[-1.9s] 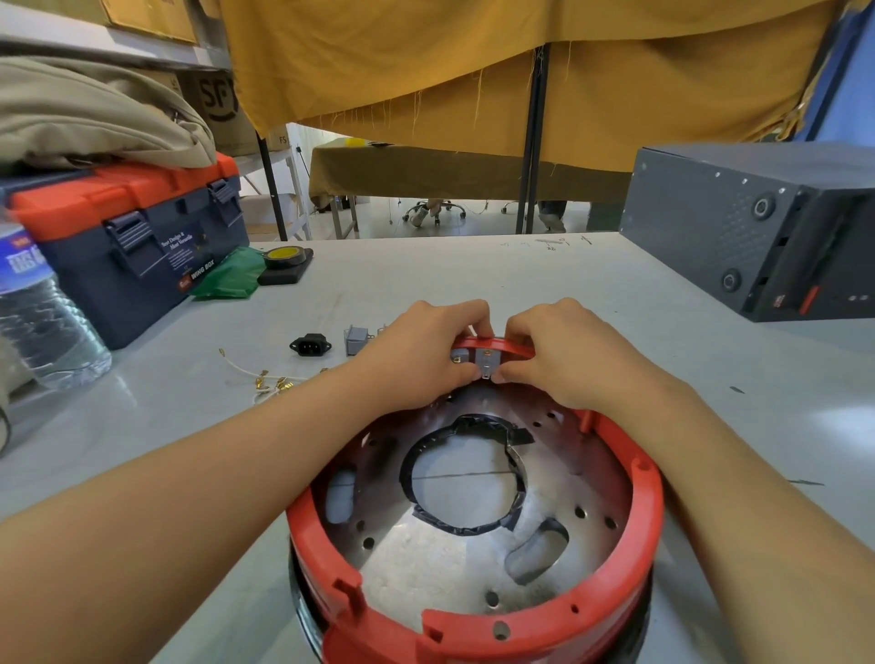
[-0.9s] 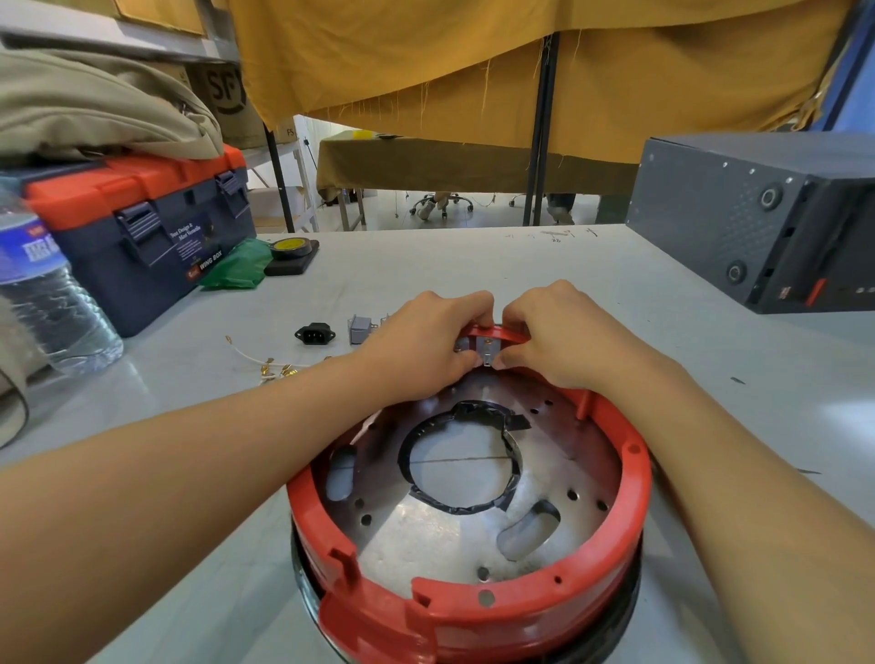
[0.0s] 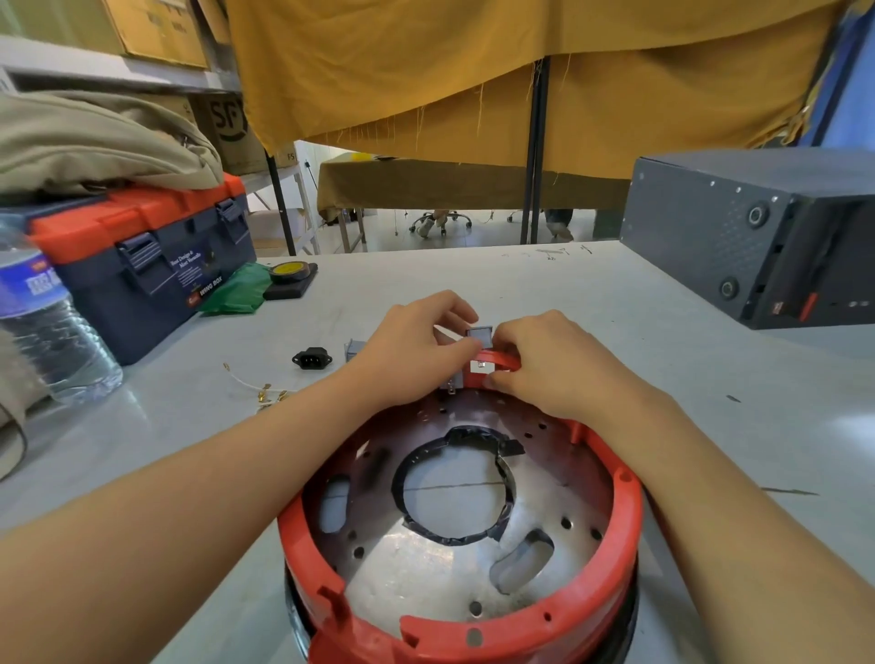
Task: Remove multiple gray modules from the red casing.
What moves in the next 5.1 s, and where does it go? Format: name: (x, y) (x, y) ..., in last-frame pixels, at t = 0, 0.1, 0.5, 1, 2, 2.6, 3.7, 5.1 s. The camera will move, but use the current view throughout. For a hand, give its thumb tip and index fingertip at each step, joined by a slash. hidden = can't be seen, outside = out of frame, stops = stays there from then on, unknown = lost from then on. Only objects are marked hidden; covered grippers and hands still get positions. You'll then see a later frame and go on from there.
small gray module: (480, 337) (471, 334) (453, 314) (409, 307) (422, 345) hidden hidden hidden
left hand: (478, 337)/(479, 318) (473, 330)/(473, 306) (457, 324)/(455, 296) (414, 318)/(416, 290) (422, 322)/(424, 317) (447, 361)/(454, 343) (463, 359)/(459, 349) (465, 358)/(458, 350)
right hand: (477, 368)/(494, 361) (475, 372)/(484, 357) (479, 363)/(457, 301) (480, 364)/(462, 349) (480, 365)/(466, 358) (519, 369)/(495, 363) (469, 366)/(490, 351) (477, 358)/(495, 352)

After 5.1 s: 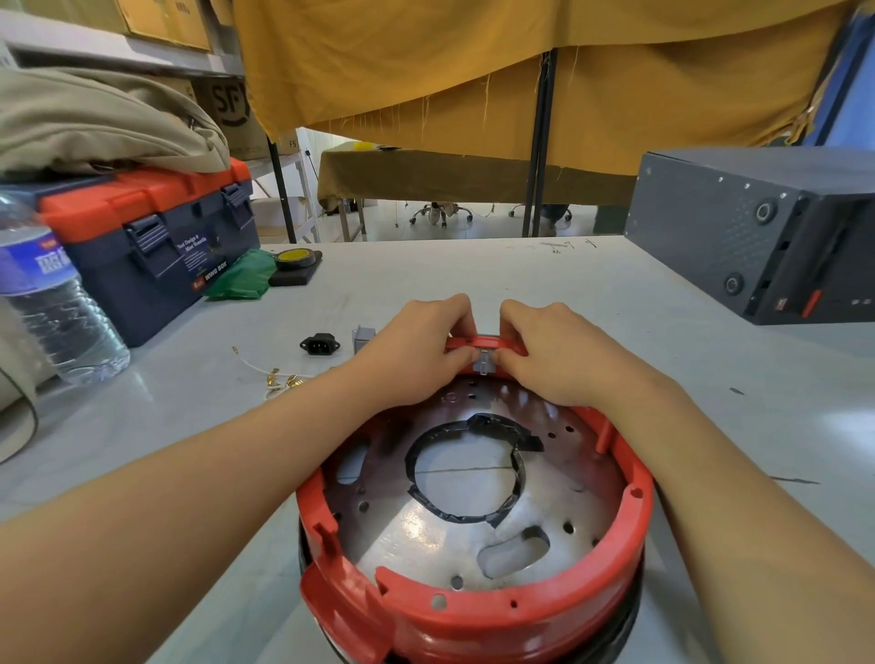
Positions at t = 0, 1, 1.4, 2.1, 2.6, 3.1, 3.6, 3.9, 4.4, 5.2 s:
small gray module: (484, 360) (484, 359) (484, 360) (484, 360) (485, 359) (489, 357) (486, 321) (471, 316) (446, 282) (466, 332)
left hand: (477, 346)/(470, 338) (485, 357)/(484, 344) (477, 359)/(482, 345) (478, 359)/(486, 344) (484, 360)/(482, 342) (481, 352)/(491, 335) (491, 329)/(490, 305) (480, 316)/(475, 307) (446, 303)/(451, 269) (458, 334)/(461, 325)
right hand: (488, 347)/(506, 341) (481, 367)/(506, 362) (482, 369)/(507, 363) (481, 370)/(512, 363) (484, 369)/(513, 364) (487, 358)/(510, 362) (481, 356)/(490, 343) (485, 353)/(467, 312) (491, 357)/(478, 351) (495, 354)/(482, 353)

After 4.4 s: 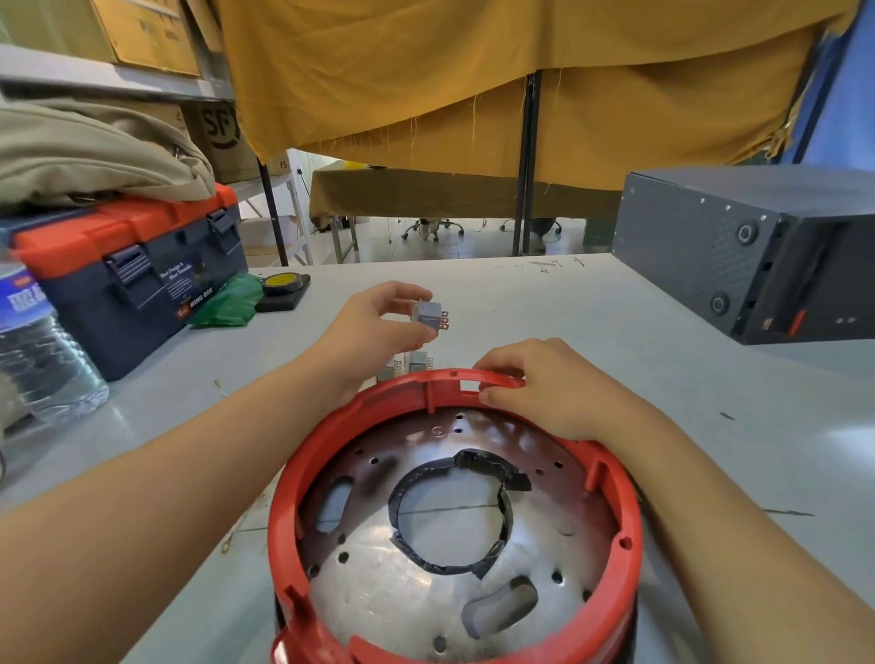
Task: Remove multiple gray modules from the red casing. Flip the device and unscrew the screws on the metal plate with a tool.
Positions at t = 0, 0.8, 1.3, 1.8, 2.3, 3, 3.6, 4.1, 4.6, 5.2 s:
round red casing with metal plate: (454, 534) (459, 529) (456, 528) (460, 530) (438, 488) (509, 399) (459, 500) (474, 475) stops
small gray module: (429, 315) (453, 360) (453, 358) (453, 358) hidden hidden hidden hidden hidden hidden
left hand: (431, 334)/(435, 299) (445, 361)/(449, 351) (434, 338)/(447, 329) (402, 380)/(412, 373) (330, 364)/(344, 351) (341, 355)/(351, 353) (311, 383)/(344, 413) (332, 417)/(349, 432) (352, 368)/(377, 360) (346, 370)/(381, 370)
right hand: (477, 389)/(464, 382) (482, 385)/(469, 384) (488, 383)/(466, 374) (483, 386)/(477, 375) (567, 324)/(545, 341) (554, 266)/(524, 296) (308, 596)/(349, 590) (420, 446)/(418, 462) (632, 391)/(606, 389) (639, 432)/(620, 423)

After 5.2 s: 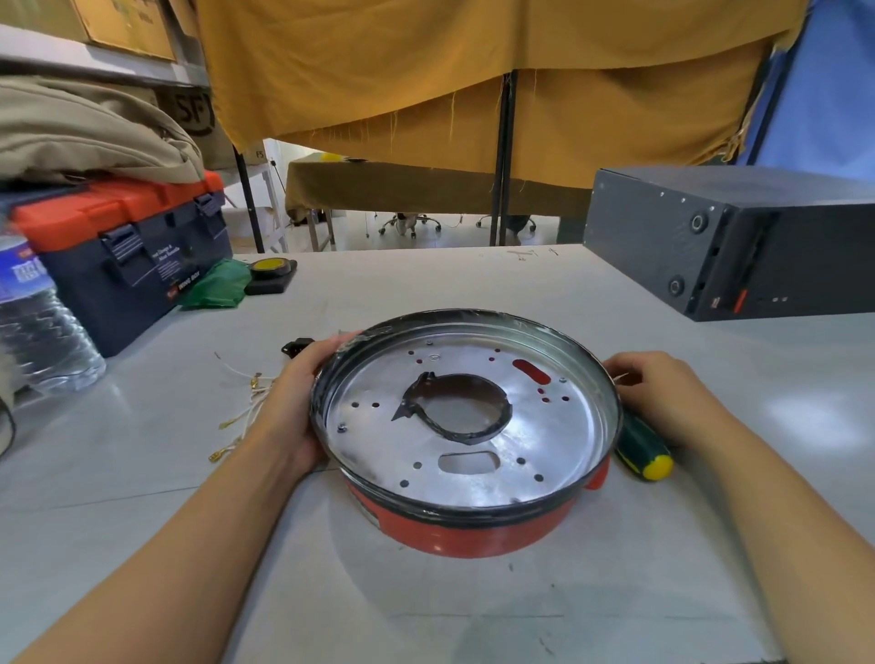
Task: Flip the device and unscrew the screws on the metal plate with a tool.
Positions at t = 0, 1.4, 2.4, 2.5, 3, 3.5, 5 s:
slim silver screwdriver: hidden (572, 285) (369, 344) (366, 354) (362, 369) (338, 374) (347, 373)
left hand: (348, 336)/(382, 334) (354, 345)/(380, 354) (357, 346)/(368, 376) (357, 347)/(368, 377) (357, 350)/(363, 382) (346, 342)/(371, 389) (350, 341)/(372, 388)
right hand: (606, 391)/(590, 384) (566, 266)/(544, 284) (344, 350)/(354, 355) (342, 363)/(352, 366) (341, 377)/(350, 379) (302, 361)/(329, 384) (314, 345)/(338, 387)

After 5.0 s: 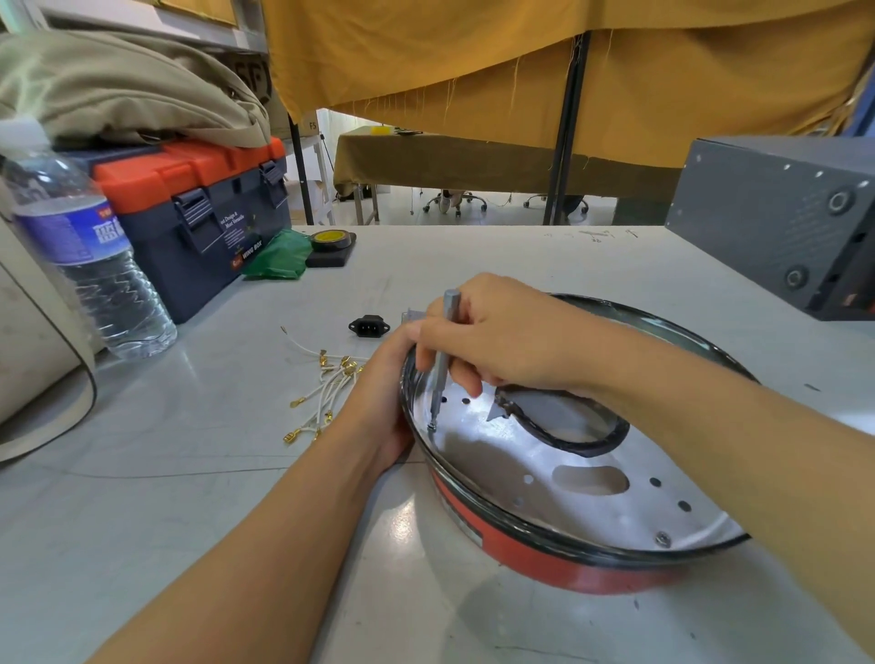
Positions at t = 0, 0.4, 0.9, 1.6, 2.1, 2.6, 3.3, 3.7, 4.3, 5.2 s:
slim silver screwdriver: (442, 359) (437, 364) (442, 367) (443, 361) (439, 360) (437, 364) (447, 356) (449, 359) (443, 355) (460, 366)
left hand: (438, 322)/(469, 378) (434, 336)/(453, 363) (439, 335)/(461, 346) (433, 339)/(476, 365) (439, 328)/(459, 372) (436, 330)/(470, 350) (441, 332)/(462, 363) (439, 326)/(465, 344) (440, 325)/(466, 347) (442, 334)/(463, 361)
right hand: (408, 325)/(429, 374) (406, 345)/(449, 365) (416, 358)/(471, 382) (392, 333)/(433, 351) (401, 339)/(397, 332) (392, 347)/(403, 344) (417, 347)/(417, 324) (406, 343)/(428, 338) (420, 349)/(423, 354) (419, 350)/(438, 383)

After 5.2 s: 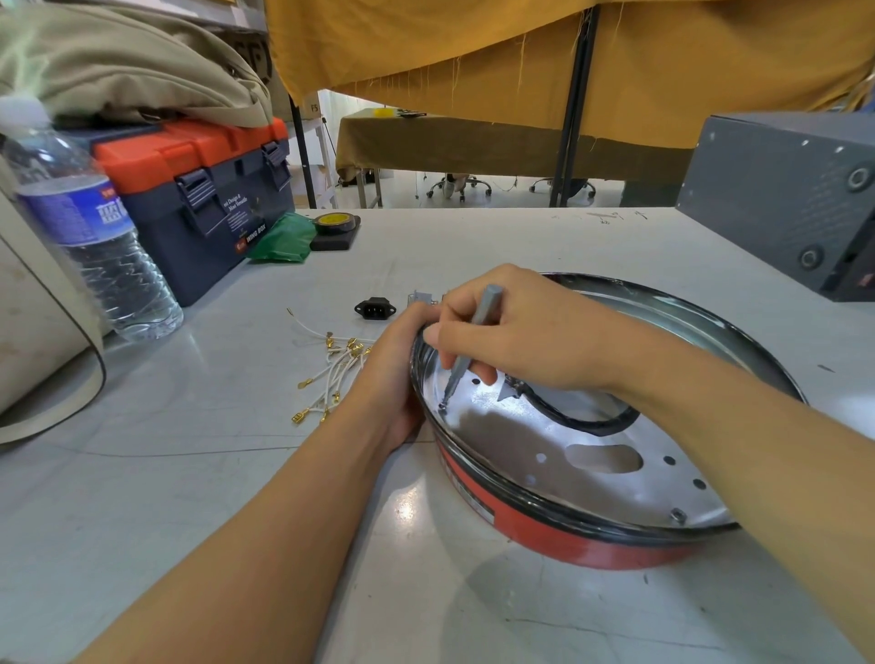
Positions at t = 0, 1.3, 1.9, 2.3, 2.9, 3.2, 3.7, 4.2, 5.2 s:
slim silver screwdriver: (469, 345) (459, 334) (464, 333) (464, 336) (474, 336) (477, 339) (479, 338) (492, 293) (520, 359)
left hand: (450, 314)/(472, 340) (447, 308)/(464, 338) (449, 316)/(465, 315) (451, 360)/(463, 361) (434, 370)/(449, 366) (437, 375)/(444, 365) (451, 393)/(461, 381) (454, 388)/(454, 388) (376, 375)/(387, 377)
right hand: (428, 328)/(447, 362) (435, 317)/(441, 352) (428, 313)/(444, 358) (448, 344)/(450, 351) (426, 323)/(458, 368) (420, 302)/(455, 371) (457, 330)/(458, 335) (452, 240)/(473, 302) (480, 386)/(484, 371)

